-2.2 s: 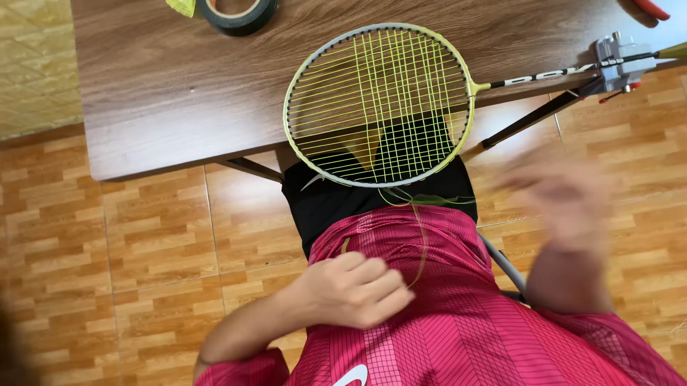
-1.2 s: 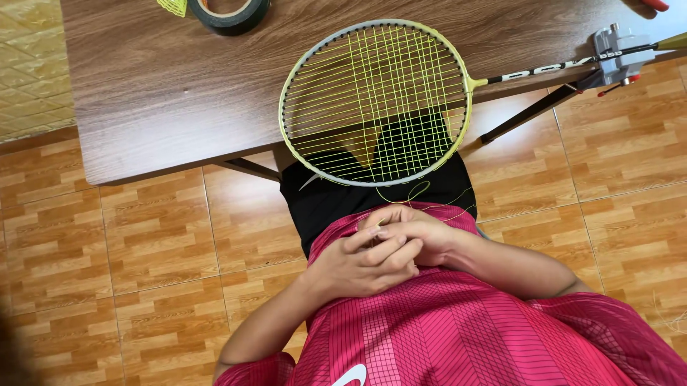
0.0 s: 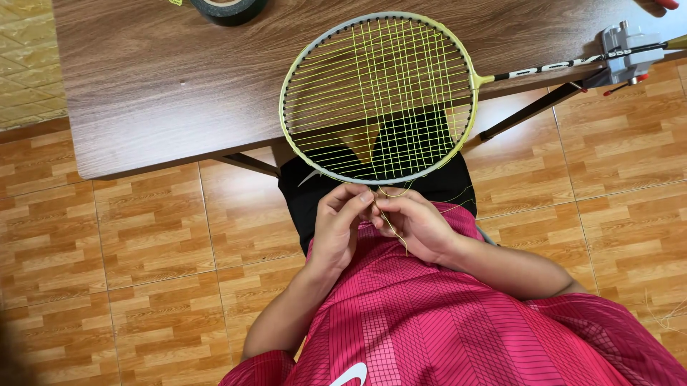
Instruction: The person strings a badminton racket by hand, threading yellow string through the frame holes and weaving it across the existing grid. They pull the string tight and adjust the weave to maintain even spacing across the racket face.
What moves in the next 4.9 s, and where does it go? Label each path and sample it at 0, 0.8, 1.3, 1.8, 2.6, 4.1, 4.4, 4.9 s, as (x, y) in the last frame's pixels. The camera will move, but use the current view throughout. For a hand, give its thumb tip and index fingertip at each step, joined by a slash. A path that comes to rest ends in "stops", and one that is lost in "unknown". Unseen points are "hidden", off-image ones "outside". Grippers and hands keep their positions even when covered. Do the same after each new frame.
loose yellow racket string: (384, 214) (383, 210) (385, 196) (385, 195) (385, 194) (392, 191) (392, 197) (392, 198)
left hand: (366, 195)/(369, 196) (366, 193)/(369, 192) (365, 191)/(371, 181) (365, 191)/(368, 179) (360, 191)/(365, 180) (370, 172)/(361, 169) stops
right hand: (382, 201)/(378, 208) (383, 197)/(376, 204) (383, 197)/(374, 201) (381, 198)/(376, 197) (380, 197)/(375, 197) (380, 194)/(385, 189) (381, 200)/(389, 186) (379, 197)/(397, 191)

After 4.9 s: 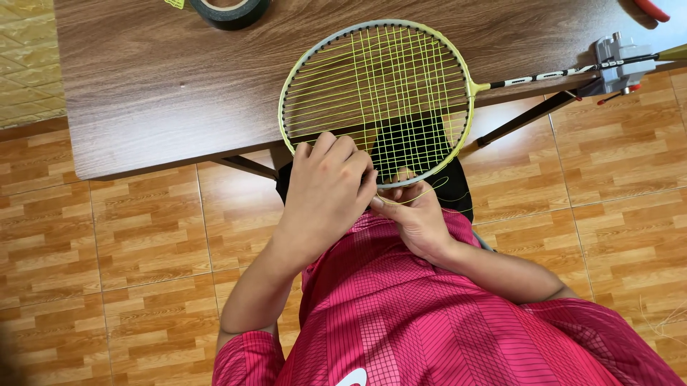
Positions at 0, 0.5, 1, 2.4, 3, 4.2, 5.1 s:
loose yellow racket string: (391, 200) (385, 198) (359, 202) (378, 193) (380, 191) (368, 186) (354, 178)
left hand: (373, 174)/(363, 173) (333, 163)/(327, 164) (339, 197)/(335, 193) (342, 191)/(367, 180) (345, 195)/(364, 179) (354, 167)/(349, 158) (338, 159)/(328, 152)
right hand: (377, 199)/(395, 193) (391, 268)/(380, 231) (372, 208)/(373, 197) (384, 188)/(392, 186) (388, 190)/(396, 189) (378, 192)/(389, 192) (360, 178)/(356, 169)

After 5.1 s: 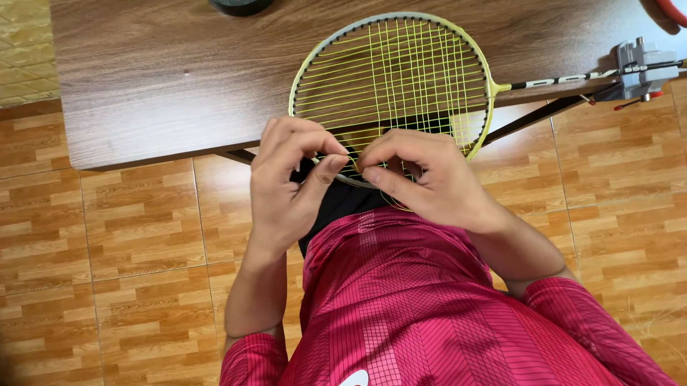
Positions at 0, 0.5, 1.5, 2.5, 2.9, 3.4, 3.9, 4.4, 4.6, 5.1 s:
loose yellow racket string: (363, 176) (384, 181) (383, 185) (372, 178) (365, 177) (366, 177) (365, 177) (360, 173) (356, 170) (355, 169)
left hand: (348, 155)/(338, 148) (345, 164)/(339, 161) (344, 189)/(353, 171) (346, 188)/(359, 164) (338, 185)/(358, 159) (336, 187)/(353, 173) (339, 183)/(354, 164) (333, 159)/(329, 145) (340, 158)/(341, 149) (344, 163)/(341, 155)
right hand: (368, 176)/(365, 166) (385, 163)/(389, 158) (386, 170)/(392, 165) (379, 180)/(389, 175) (370, 178)/(383, 176) (373, 180)/(382, 178) (373, 181)/(380, 179) (368, 172)/(379, 172) stops

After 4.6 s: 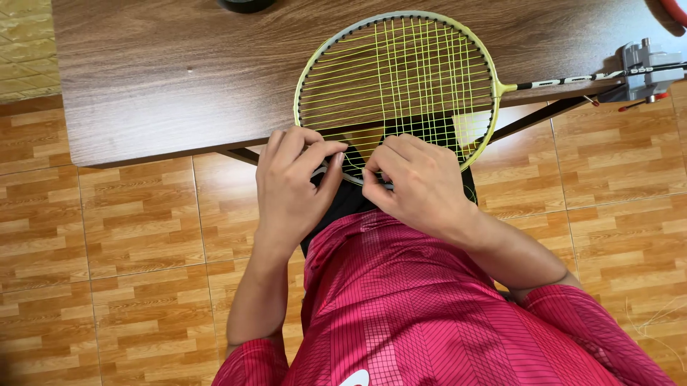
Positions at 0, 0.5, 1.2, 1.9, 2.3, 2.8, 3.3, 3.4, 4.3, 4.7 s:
loose yellow racket string: (356, 167) (356, 167) (377, 174) (379, 154) (382, 169) (385, 169) (385, 168) (385, 168) (379, 167) (380, 170)
left hand: (341, 156)/(341, 147) (345, 160)/(342, 152) (352, 116)/(342, 113) (335, 114)/(328, 115) (304, 170)/(300, 167) (340, 179)/(362, 159) (342, 178)/(364, 160) (341, 178)/(365, 159) (340, 168)/(365, 146) (337, 170)/(362, 151)
right hand: (367, 171)/(378, 171) (366, 171)/(378, 171) (369, 142)/(363, 132) (393, 129)/(393, 124) (401, 156)/(404, 153) (400, 168)/(402, 161) (399, 169)/(399, 163) (398, 169)/(400, 161) (385, 147)/(391, 132) (373, 136)/(374, 126)

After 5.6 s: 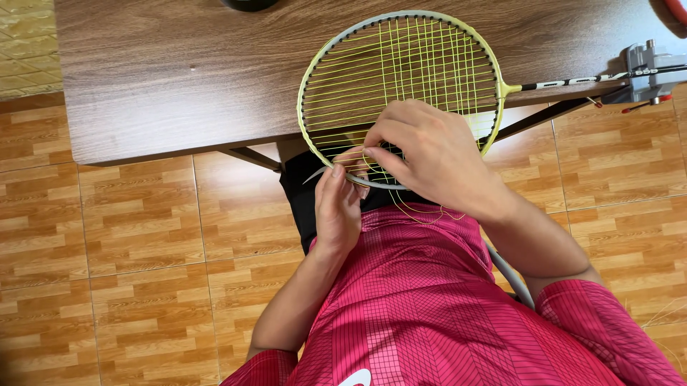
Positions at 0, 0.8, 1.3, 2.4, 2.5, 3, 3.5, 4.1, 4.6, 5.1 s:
loose yellow racket string: (386, 182) (378, 170) (378, 165) (380, 166) (381, 167) (380, 167) (381, 169) (375, 158) (375, 158) (375, 151)
left hand: (336, 165)/(360, 149) (365, 114)/(364, 104) (321, 127)/(322, 123) (328, 160)/(360, 140) (329, 161)/(359, 139) (332, 155)/(354, 137) (332, 152)/(354, 137) (317, 159)/(317, 163) (372, 103)/(366, 96) (354, 70)/(352, 75)
right hand: (367, 152)/(375, 142) (379, 117)/(374, 90) (392, 142)/(397, 137) (390, 160)/(396, 155) (390, 161)/(396, 156) (390, 164)/(397, 159) (362, 138)/(367, 117) (385, 80)/(399, 85) (373, 80)/(388, 80) (381, 99)/(385, 91)

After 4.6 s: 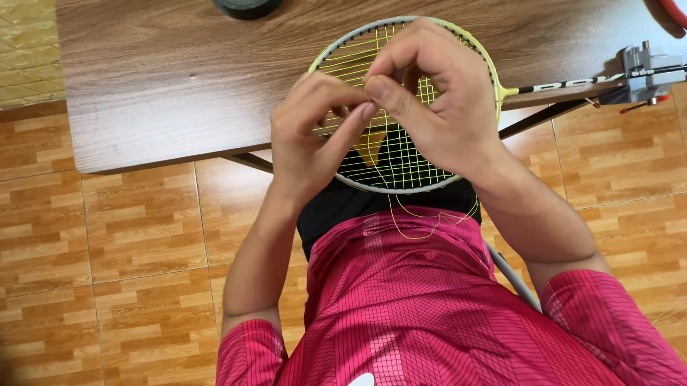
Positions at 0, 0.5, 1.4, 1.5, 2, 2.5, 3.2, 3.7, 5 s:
left hand: (370, 108)/(364, 100) (352, 76)/(350, 81) (298, 163)/(299, 161) (305, 180)/(307, 176) (326, 168)/(367, 140) (331, 163)/(371, 132) (325, 158)/(362, 127) (326, 159)/(356, 139) (367, 90)/(365, 86)
right hand: (370, 85)/(386, 85) (379, 103)/(383, 95) (399, 136)/(406, 136) (398, 135)/(407, 133) (393, 143)/(400, 138) (393, 152)/(401, 147) (385, 132)/(391, 122) (365, 103)/(372, 94) (371, 102)/(380, 72)

